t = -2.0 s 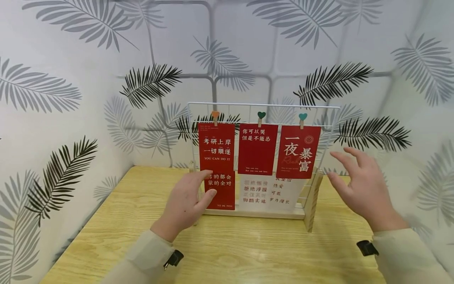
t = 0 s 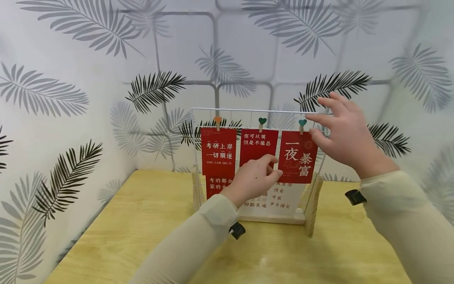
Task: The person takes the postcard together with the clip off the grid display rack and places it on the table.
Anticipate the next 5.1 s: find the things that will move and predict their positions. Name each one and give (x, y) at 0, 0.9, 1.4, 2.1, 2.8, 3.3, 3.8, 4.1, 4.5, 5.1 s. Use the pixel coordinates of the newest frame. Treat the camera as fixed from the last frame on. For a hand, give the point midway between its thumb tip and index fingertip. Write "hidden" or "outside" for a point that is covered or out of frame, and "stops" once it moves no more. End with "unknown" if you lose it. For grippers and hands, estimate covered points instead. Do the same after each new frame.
red postcard reading 一夜暴富: (298, 157) (298, 159) (298, 158) (295, 159) (293, 164) (292, 173) (293, 185) (294, 193) (294, 199) (295, 214)
light blue heart clip: (302, 125) (302, 126) (302, 126) (303, 128) (314, 129) (326, 137) (335, 151) (339, 161) (342, 174) (339, 195)
left hand: (278, 165) (279, 164) (277, 163) (276, 162) (273, 169) (274, 179) (274, 189) (275, 195) (276, 201) (278, 213)
right hand: (305, 124) (298, 123) (300, 123) (302, 124) (312, 125) (324, 133) (334, 147) (338, 157) (339, 169) (335, 189)

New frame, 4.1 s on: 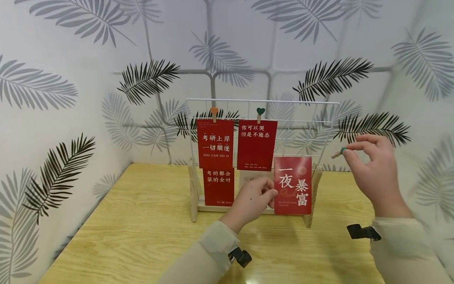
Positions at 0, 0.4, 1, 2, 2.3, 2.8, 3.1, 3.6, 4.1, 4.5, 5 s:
red postcard reading 一夜暴富: (293, 185) (293, 191) (294, 206) (291, 221) (290, 225) (291, 231) (294, 235) (294, 236) (294, 237) (295, 240) (295, 241)
light blue heart clip: (339, 153) (341, 166) (338, 186) (325, 208) (326, 210) (328, 214) (328, 216) (329, 219) stops
left hand: (274, 188) (275, 194) (277, 206) (275, 217) (273, 220) (274, 226) stops
right hand: (338, 149) (339, 161) (334, 180) (319, 200) (320, 202) (322, 205) (323, 208) (323, 209) (323, 210) (323, 210) (323, 206)

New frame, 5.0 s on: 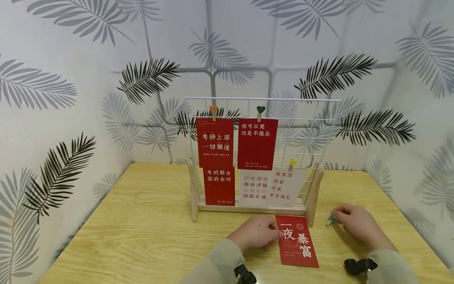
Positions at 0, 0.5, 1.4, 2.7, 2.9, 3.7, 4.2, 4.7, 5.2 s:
left hand: (276, 228) (277, 225) (277, 211) (258, 174) (253, 169) (243, 157) (238, 151) stops
right hand: (325, 205) (324, 201) (324, 187) (299, 152) (298, 147) (285, 130) (274, 113) (264, 111) (259, 111)

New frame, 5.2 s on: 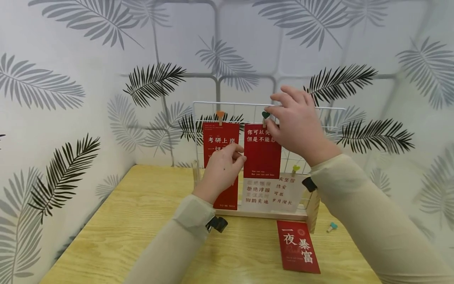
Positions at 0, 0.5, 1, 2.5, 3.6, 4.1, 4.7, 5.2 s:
red postcard reading 你可以哭 但是不能怂: (262, 151) (263, 151) (261, 153) (265, 174) (265, 202) (263, 211) (260, 228) (261, 235)
dark green heart clip: (265, 118) (265, 118) (264, 122) (297, 144) (320, 178) (328, 190) (330, 205) (334, 214)
left hand: (245, 154) (246, 152) (245, 152) (248, 172) (249, 197) (249, 204) (246, 218) (246, 225)
right hand: (265, 116) (264, 117) (264, 117) (299, 138) (320, 172) (326, 182) (325, 197) (327, 206)

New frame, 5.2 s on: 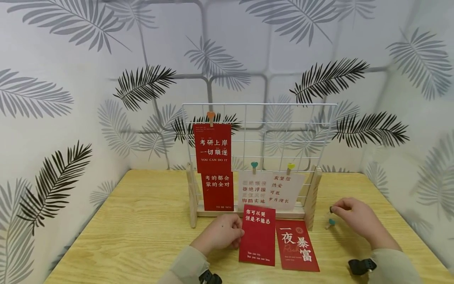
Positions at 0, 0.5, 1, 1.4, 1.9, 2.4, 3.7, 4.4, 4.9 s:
red postcard reading 你可以哭 但是不能怂: (258, 235) (258, 240) (259, 242) stops
dark green heart clip: (331, 211) (334, 221) (336, 227) stops
left hand: (243, 226) (243, 230) (243, 232) (243, 232) (243, 233) (243, 231) (243, 215) (235, 200) (225, 191)
right hand: (324, 203) (328, 211) (331, 217) (331, 218) (331, 218) (330, 212) (326, 194) (306, 181) (288, 169)

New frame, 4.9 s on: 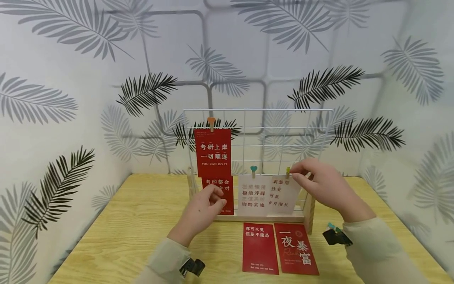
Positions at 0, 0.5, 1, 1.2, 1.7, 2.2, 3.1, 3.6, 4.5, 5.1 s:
orange heart clip: (211, 122) (211, 122) (211, 122) (211, 122) (211, 122) (211, 123) (211, 124) (211, 127) (217, 123) (235, 130)
left hand: (225, 194) (216, 182) (206, 170) (204, 165) (201, 158) (202, 158) (202, 158) (201, 159) (199, 161) (202, 166)
right hand: (286, 173) (263, 159) (242, 148) (233, 140) (218, 125) (216, 125) (213, 122) (214, 125) (220, 123) (236, 128)

